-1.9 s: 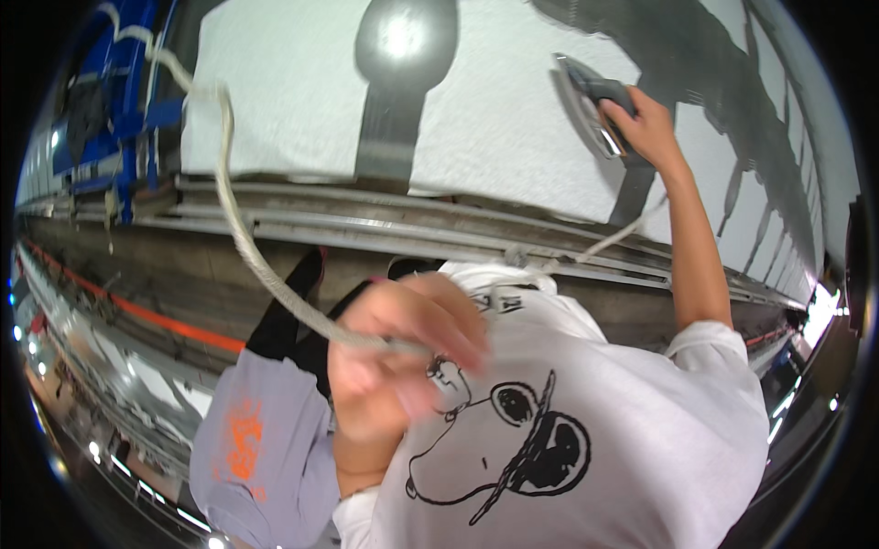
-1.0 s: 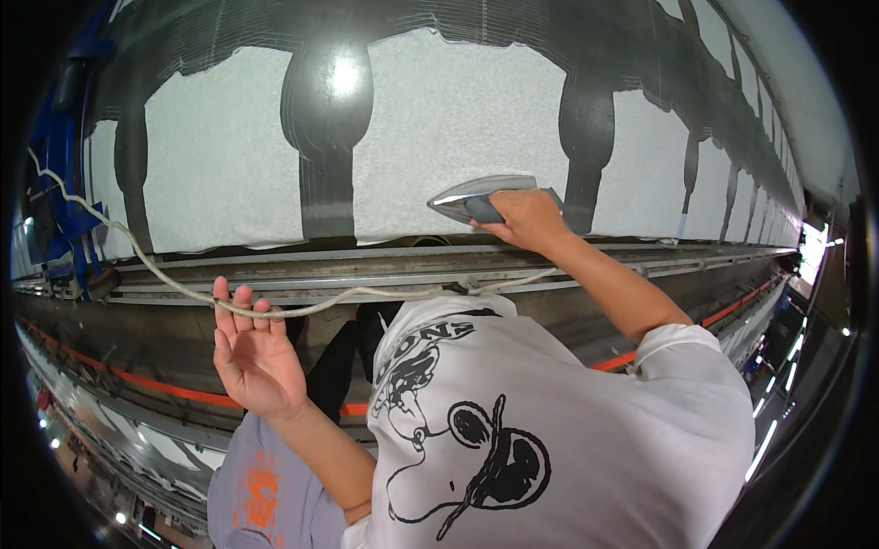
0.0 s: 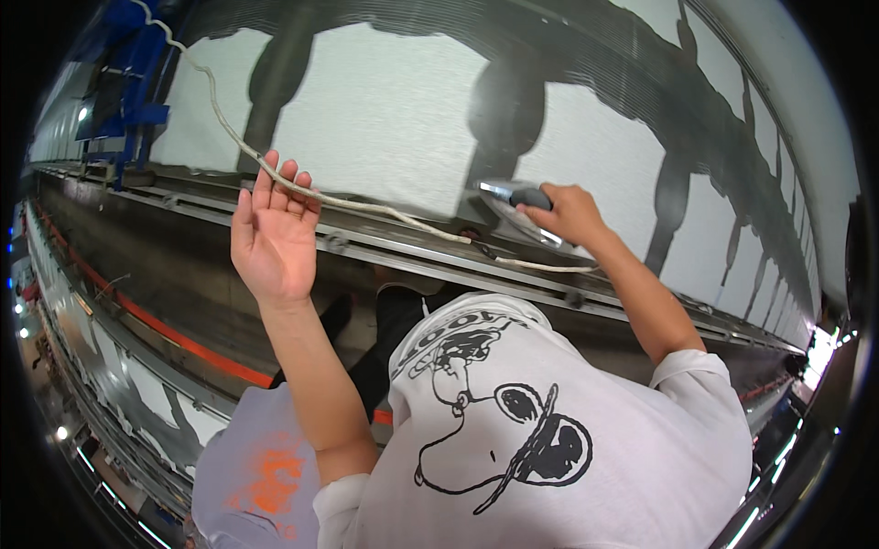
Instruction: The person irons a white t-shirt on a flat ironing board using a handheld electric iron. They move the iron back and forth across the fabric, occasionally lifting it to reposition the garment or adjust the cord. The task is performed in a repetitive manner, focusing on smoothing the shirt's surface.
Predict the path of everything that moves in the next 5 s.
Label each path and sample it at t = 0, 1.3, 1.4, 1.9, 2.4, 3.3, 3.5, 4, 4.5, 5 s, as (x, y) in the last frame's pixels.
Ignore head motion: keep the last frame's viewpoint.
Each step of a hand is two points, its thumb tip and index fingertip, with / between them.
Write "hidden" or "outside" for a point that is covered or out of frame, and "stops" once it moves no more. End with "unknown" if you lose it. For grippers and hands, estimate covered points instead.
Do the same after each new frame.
gray electric iron: (522, 209) (364, 112) (372, 66) (342, 185) (171, 107) (72, 143) (70, 153) (60, 165) (63, 205) (48, 205)
white power cord: (309, 194) (179, 182) (177, 166) (155, 163) (44, 254) (50, 212) (69, 186) (62, 185) hidden (77, 69)
left hand: (240, 196)/(274, 155) (139, 184)/(170, 159) (138, 175)/(166, 149) (144, 170)/(162, 154) (46, 247)/(43, 239) (43, 209)/(43, 209) (63, 183)/(63, 183) (59, 176)/(63, 176) unknown
right hand: (522, 210)/(538, 205) (354, 116)/(392, 111) (355, 56)/(392, 57) (342, 175)/(366, 167) (168, 85)/(176, 95) (69, 135)/(71, 135) (65, 150)/(68, 148) (55, 163)/(57, 163) (57, 210)/(59, 206) (42, 214)/(44, 208)

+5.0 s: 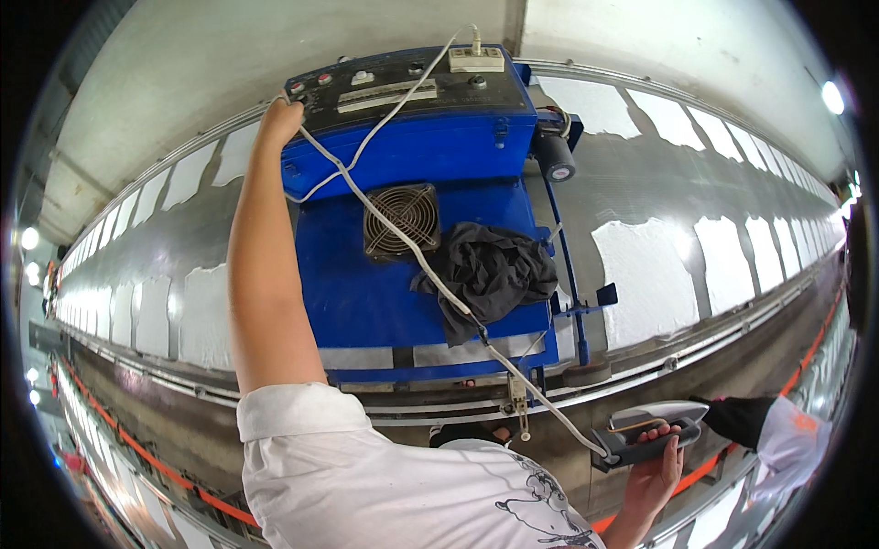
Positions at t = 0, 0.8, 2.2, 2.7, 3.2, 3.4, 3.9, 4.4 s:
gray electric iron: (648, 432) (605, 493) (730, 447) (782, 355) (767, 257) (745, 219) (736, 216) (727, 215)
white power cord: (336, 165) (322, 187) hidden hidden (780, 297) (782, 302) (806, 301) (812, 320)
right hand: (677, 440)/(675, 427) (616, 506)/(616, 495) (738, 452)/(731, 450) (787, 364)/(788, 359) (769, 252)/(770, 248) (748, 217)/(749, 214) (739, 214)/(740, 213) (732, 212)/(730, 206)

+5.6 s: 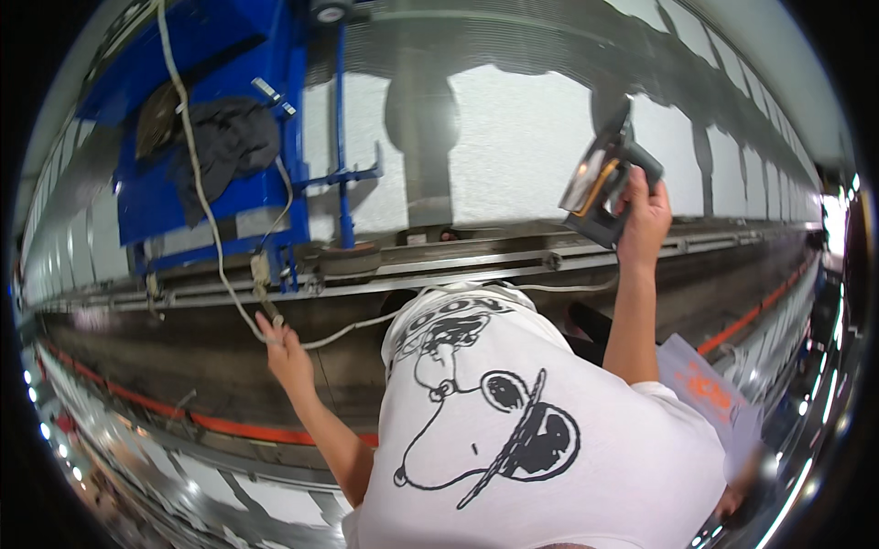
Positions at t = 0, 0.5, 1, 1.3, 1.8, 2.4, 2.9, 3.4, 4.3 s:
gray electric iron: (608, 178) (576, 155) (581, 141) (541, 199) (440, 150) (413, 84) (410, 179) (387, 91) (455, 149)
white power cord: (295, 344) (307, 393) (361, 407) (320, 427) (285, 433) (278, 379) (268, 395) (272, 386) (219, 371)
left hand: (280, 328)/(252, 313) (254, 379)/(285, 375) (307, 420)/(328, 402) (296, 444)/(269, 410) (273, 443)/(254, 417) (259, 391)/(249, 368) (248, 403)/(237, 381) (255, 394)/(245, 373) (205, 377)/(201, 356)
right hand: (641, 171)/(635, 176) (582, 143)/(590, 145) (582, 127)/(590, 132) (541, 193)/(552, 189) (435, 146)/(457, 134) (398, 78)/(422, 66) (406, 180)/(431, 166) (367, 74)/(396, 70) (440, 122)/(468, 137)

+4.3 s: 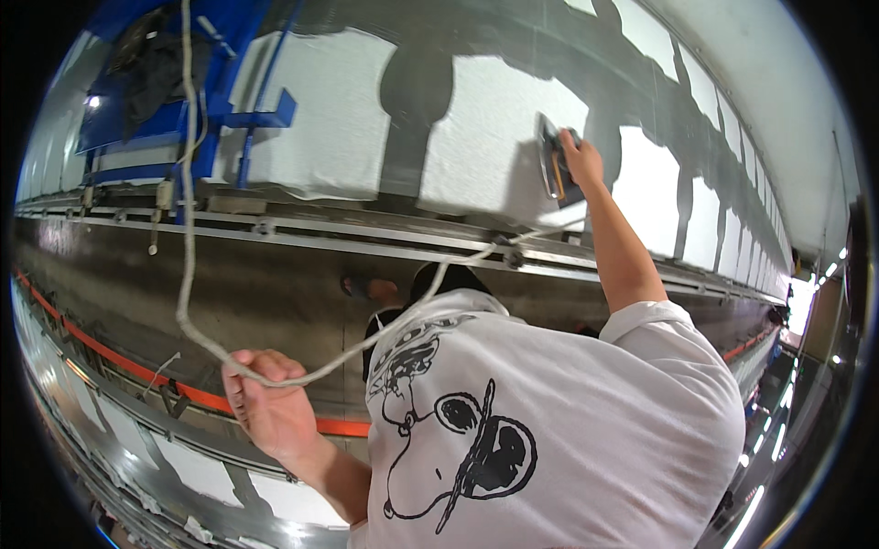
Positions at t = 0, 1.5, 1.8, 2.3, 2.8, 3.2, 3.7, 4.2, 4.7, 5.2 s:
gray electric iron: (556, 161) (350, 106) (337, 116) (351, 49) (319, 160) (402, 87) (329, 138) (234, 81) (241, 52) (211, 104)
white power cord: (268, 382) (117, 292) (117, 281) (147, 301) (118, 295) (132, 275) (94, 289) (72, 269) (64, 223) (60, 209)
left hand: (240, 391)/(231, 352) (94, 292)/(99, 266) (93, 277)/(98, 252) (125, 307)/(128, 285) (88, 287)/(93, 260) (105, 275)/(112, 248) (81, 295)/(84, 271) (61, 275)/(66, 258) (53, 227)/(61, 212) (50, 207)/(57, 195)
right hand: (556, 130)/(567, 153) (339, 96)/(373, 97) (326, 110)/(359, 108) (333, 31)/(362, 33) (307, 161)/(336, 155) (386, 70)/(416, 79) (320, 137)/(351, 138) (223, 72)/(253, 65) (229, 38)/(255, 31) (201, 97)/(229, 92)

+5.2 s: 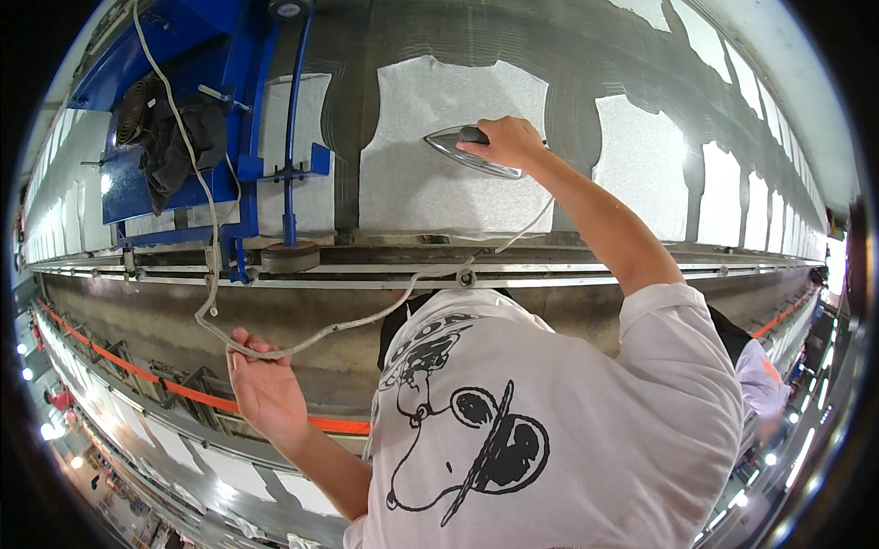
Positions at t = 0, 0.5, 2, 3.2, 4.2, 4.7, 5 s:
gray electric iron: (471, 150) (443, 74) (501, 190) (331, 76) (276, 95) (280, 88) (274, 107)
white power cord: (264, 355) (276, 359) (273, 350) (152, 321) (144, 289) (146, 288) (134, 296)
left hand: (233, 362)/(235, 332) (251, 367)/(253, 339) (232, 357)/(237, 322) (137, 333)/(140, 311) (130, 298)/(134, 278) (132, 298)/(137, 279) (117, 309)/(121, 287)
right hand: (461, 140)/(488, 135) (421, 61)/(449, 57) (494, 193)/(523, 189) (312, 64)/(341, 50) (259, 90)/(287, 74) (260, 82)/(289, 64) (260, 108)/(289, 91)

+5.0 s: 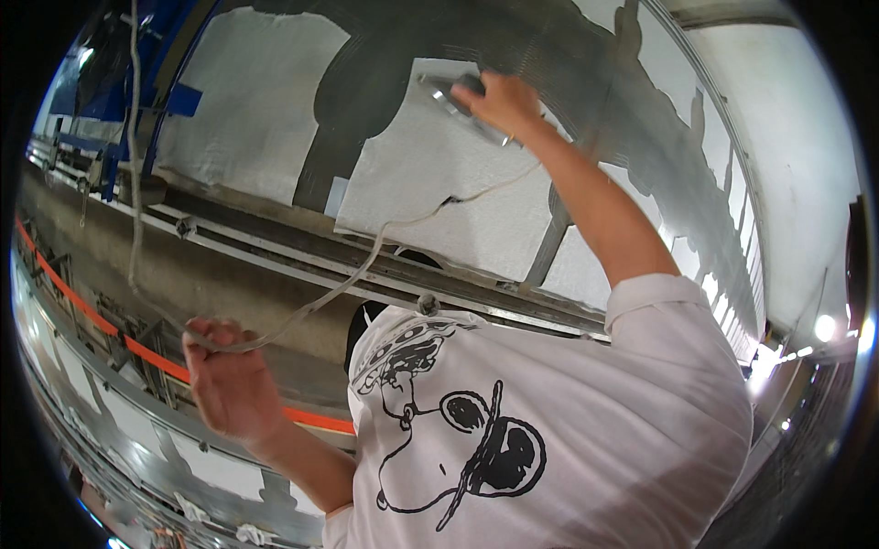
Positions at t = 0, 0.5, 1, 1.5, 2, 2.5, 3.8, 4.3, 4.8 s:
gray electric iron: (464, 104) (480, 191) (455, 242) (295, 109) (313, 25) (253, 112) (192, 156) (273, 121) (231, 152)
white power cord: (233, 347) (203, 305) (161, 295) (87, 307) (87, 283) (72, 274) (41, 238) (39, 223) (37, 200)
left hand: (191, 370)/(193, 321) (139, 327)/(151, 266) (100, 306)/(117, 250) (64, 327)/(72, 275) (68, 308)/(76, 266) (51, 295)/(57, 253) unknown
right hand: (454, 98)/(484, 96) (474, 191)/(500, 189) (454, 246)/(485, 242) (288, 97)/(323, 81) (298, 10)/outside (241, 111)/(278, 96) (181, 166)/(208, 155) (257, 90)/(300, 102) (218, 148)/(258, 153)

